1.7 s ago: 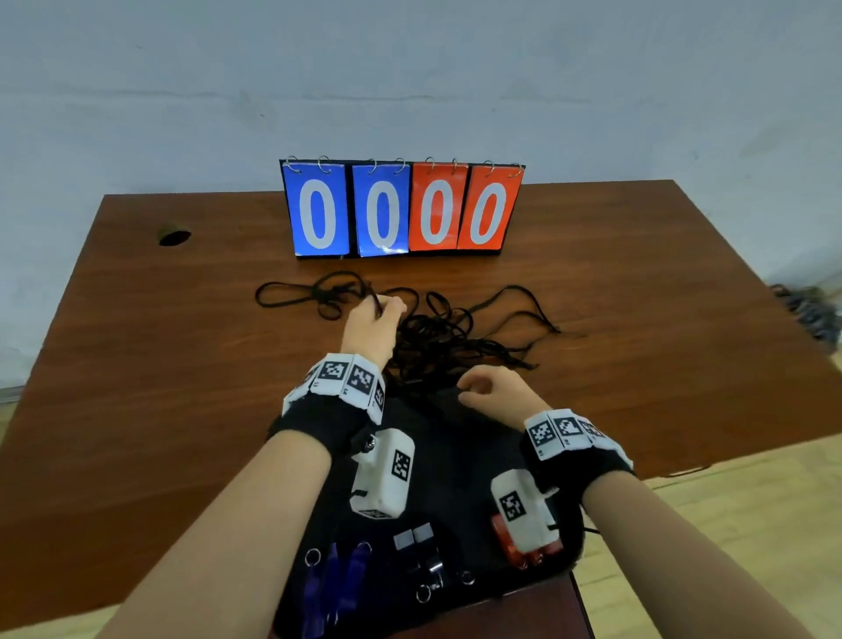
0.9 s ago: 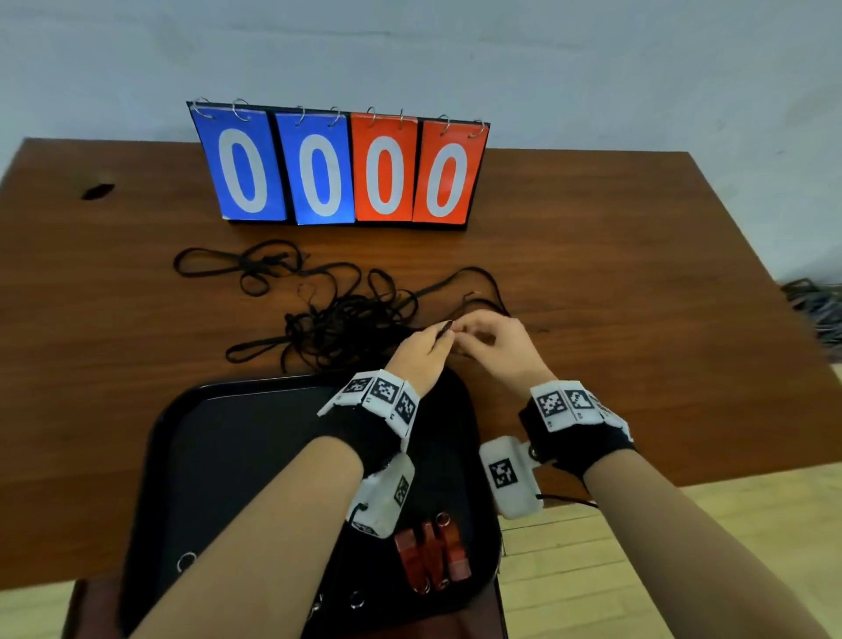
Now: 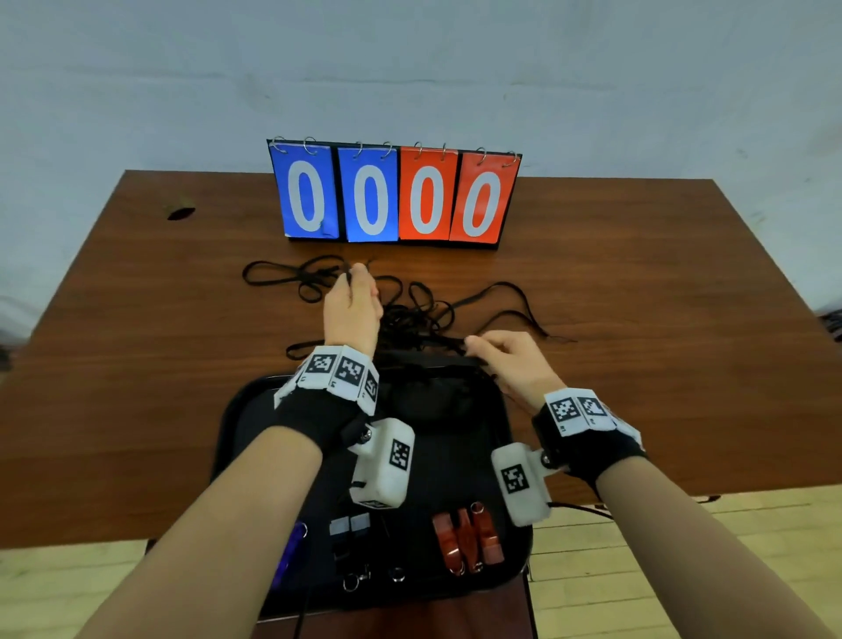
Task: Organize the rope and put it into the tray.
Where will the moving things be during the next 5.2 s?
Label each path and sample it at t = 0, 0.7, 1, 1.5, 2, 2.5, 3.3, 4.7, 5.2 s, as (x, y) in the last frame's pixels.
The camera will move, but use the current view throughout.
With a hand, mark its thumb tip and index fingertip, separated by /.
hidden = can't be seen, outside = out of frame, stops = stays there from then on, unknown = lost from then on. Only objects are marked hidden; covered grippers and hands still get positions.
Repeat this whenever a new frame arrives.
bunch of black ropes: (408, 329) (407, 334) (425, 337) (431, 333) (426, 341) (340, 342) (358, 351) (279, 346) (286, 370)
left hand: (357, 260)/(374, 291) (354, 278)/(367, 311) (400, 306)/(413, 324) (407, 295)/(424, 313) (410, 280)/(436, 314) (299, 227)/(317, 262) (280, 304)/(284, 333) (251, 286)/(263, 304) (171, 303)/(203, 322)
right hand: (465, 336)/(468, 360) (481, 391)/(487, 399) (541, 342)/(542, 332) (534, 314)/(535, 311) (424, 279)/(410, 278) (335, 316)/(317, 366) (423, 359)/(437, 374) (263, 326)/(270, 299) (369, 313)/(371, 344)

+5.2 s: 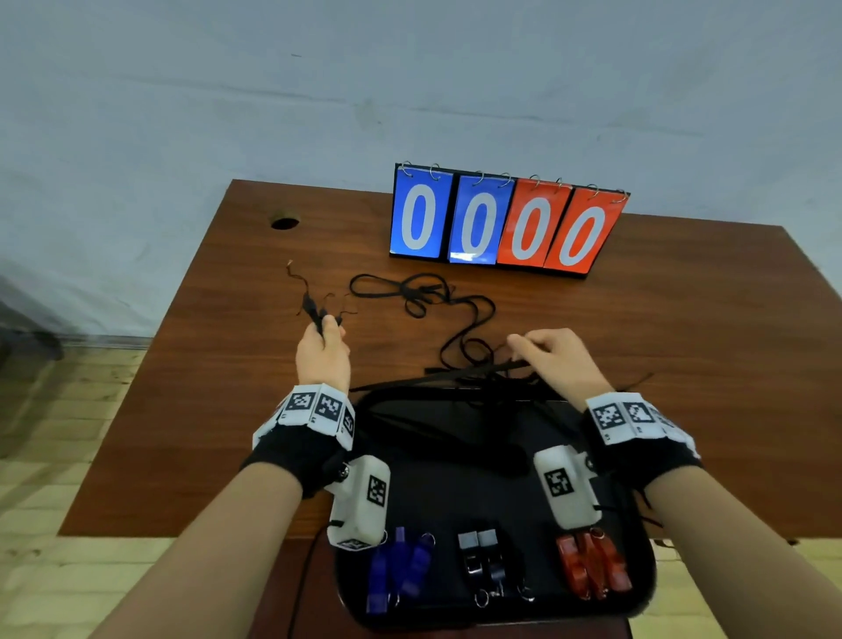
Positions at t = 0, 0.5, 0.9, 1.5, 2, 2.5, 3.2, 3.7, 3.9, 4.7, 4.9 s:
bunch of black ropes: (428, 382) (441, 398) (435, 405) (486, 371) (448, 366) (438, 357) (413, 370) (409, 366) (419, 375) (463, 369) (444, 366)
left hand: (325, 311)/(347, 331) (326, 295)/(341, 309) (371, 300)/(379, 322) (504, 391)/(500, 391) (423, 324)/(411, 338) (435, 307)/(439, 317) (356, 237)/(377, 278) (355, 233)/(367, 275) (334, 259)/(345, 299) (489, 384)/(469, 388) (453, 356)/(435, 364)
right hand: (506, 333)/(514, 364) (538, 400)/(563, 413) (528, 352)/(531, 366) (496, 295)/(457, 320) (550, 307)/(544, 304) (485, 349)/(493, 307) (504, 352)/(496, 342) (445, 390)/(451, 404) (517, 392)/(535, 415) (458, 403)/(460, 329) (510, 359)/(508, 321)

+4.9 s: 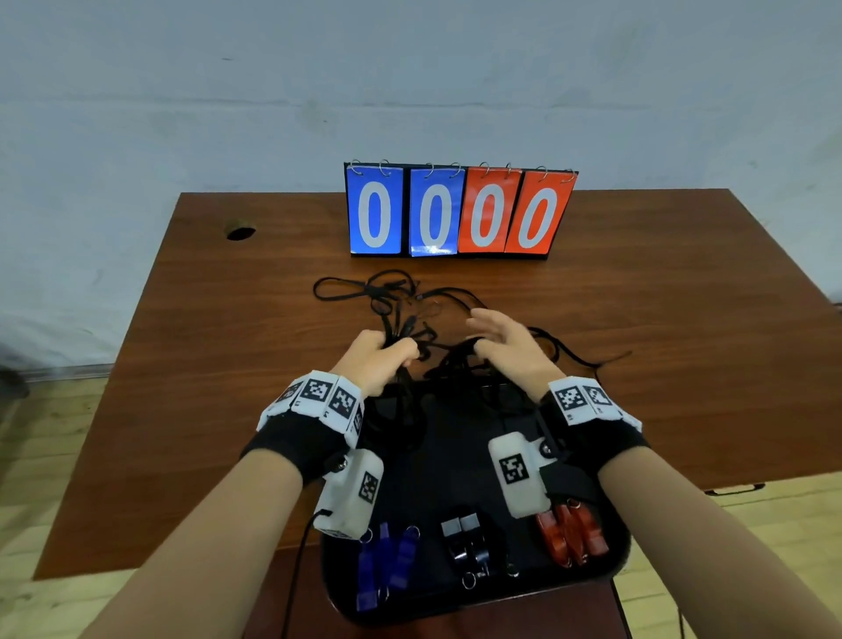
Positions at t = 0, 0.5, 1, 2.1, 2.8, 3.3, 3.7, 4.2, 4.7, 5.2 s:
bunch of black ropes: (410, 362) (388, 360) (377, 370) (405, 364) (390, 371) (355, 354) (398, 328) (410, 340) (373, 311) (397, 312)
left hand: (416, 352)/(398, 362) (382, 334)/(364, 341) (351, 333)/(338, 331) (393, 332)/(377, 308) (332, 320)/(338, 327) (321, 241)/(326, 285) (403, 288)/(408, 297) (435, 320)/(429, 311) (354, 285)/(333, 309) (382, 288)/(377, 305)
right hand: (475, 348)/(471, 310) (510, 321)/(491, 326) (528, 320)/(509, 321) (498, 268)/(488, 255) (478, 360)/(467, 357) (370, 376)/(369, 387) (416, 322)/(427, 335) (417, 344)/(419, 338) (452, 311)/(443, 319) (474, 297)/(454, 297)

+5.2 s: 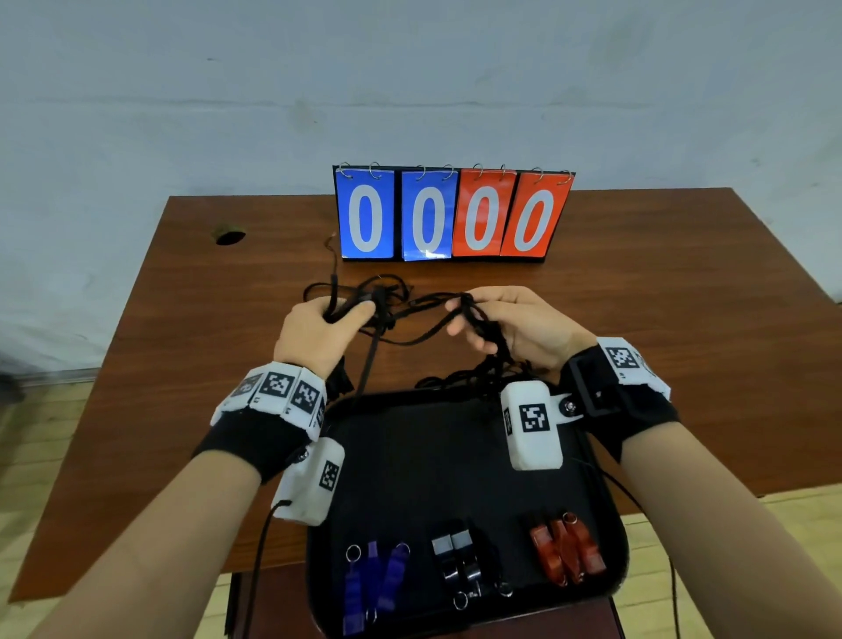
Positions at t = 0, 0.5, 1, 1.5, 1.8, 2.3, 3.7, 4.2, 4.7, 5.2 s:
bunch of black ropes: (384, 323) (413, 344) (412, 349) (390, 350) (399, 353) (404, 366) (405, 365) (416, 365) (413, 361) (371, 365)
left hand: (369, 298)/(363, 315) (424, 312)/(433, 315) (415, 319)/(404, 330) (384, 320)/(393, 324) (396, 322)/(403, 326) (404, 340)/(394, 350) (414, 332)/(405, 345) (426, 326)/(426, 332) (417, 312)/(407, 335) (357, 333)/(350, 359)
right hand: (464, 307)/(443, 308) (442, 306)/(445, 321) (480, 273)/(480, 293) (613, 263)/(600, 257) (464, 309)/(456, 273) (452, 302)/(436, 324) (526, 253)/(520, 260) (450, 320)/(450, 315) (473, 330)/(477, 354) (590, 248)/(597, 255)

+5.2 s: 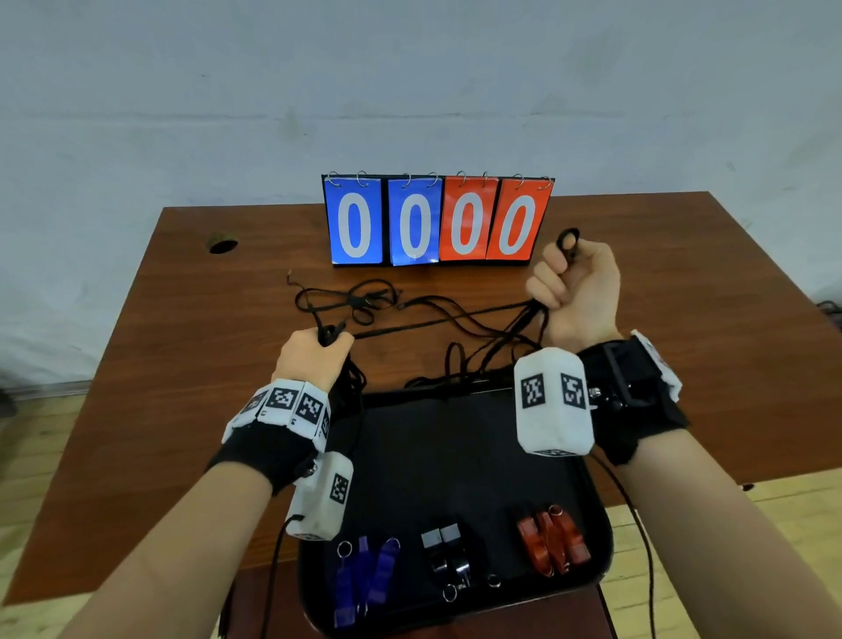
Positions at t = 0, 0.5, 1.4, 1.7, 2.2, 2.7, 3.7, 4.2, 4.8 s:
bunch of black ropes: (358, 362) (347, 360) (410, 348) (417, 351) (392, 373) (395, 364) (390, 357) (385, 367) (390, 357)
left hand: (345, 334)/(338, 358) (350, 321)/(341, 335) (402, 306)/(411, 351) (415, 300)/(423, 334) (341, 266)/(366, 314) (375, 262)/(413, 297) (412, 290)/(397, 309) (416, 288)/(424, 318) (351, 216)/(362, 266)
right hand: (562, 247)/(567, 253) (586, 265)/(569, 261) (474, 321)/(453, 339) (433, 337)/(443, 362) (466, 370)/(466, 394) (421, 331)/(389, 336) (439, 307)/(441, 304) (459, 256)/(451, 244) (417, 421)/(425, 433)

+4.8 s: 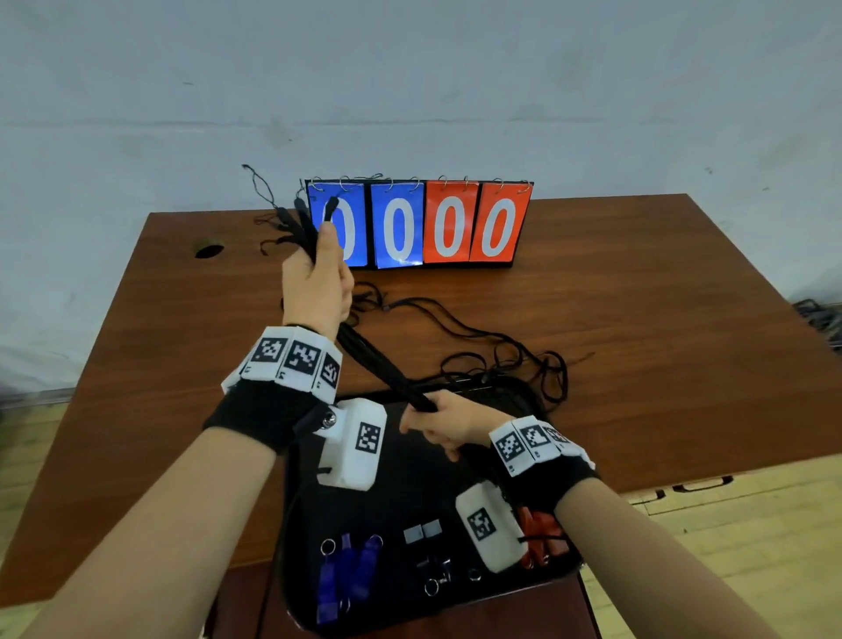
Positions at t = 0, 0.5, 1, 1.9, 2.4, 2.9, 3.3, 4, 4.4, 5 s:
bunch of black ropes: (368, 356) (403, 379) (427, 361) (472, 335) (439, 337) (411, 348) (365, 358) (430, 334) (420, 331) (398, 338)
left hand: (327, 219)/(338, 268) (409, 302)/(402, 331) (433, 334)/(434, 345) (451, 280)/(452, 295) (443, 255)/(454, 284) (412, 267)/(427, 290) (332, 247)/(344, 279) (452, 340)/(443, 355) (408, 296)/(404, 317) (398, 301)/(403, 305)
right hand: (398, 419)/(405, 431) (493, 376)/(474, 358) (485, 353)/(484, 346) (549, 269)/(539, 277) (462, 272)/(459, 250) (424, 297)/(431, 291) (483, 317)/(485, 348) (462, 334)/(450, 314) (457, 336)/(447, 363) (509, 290)/(493, 297)

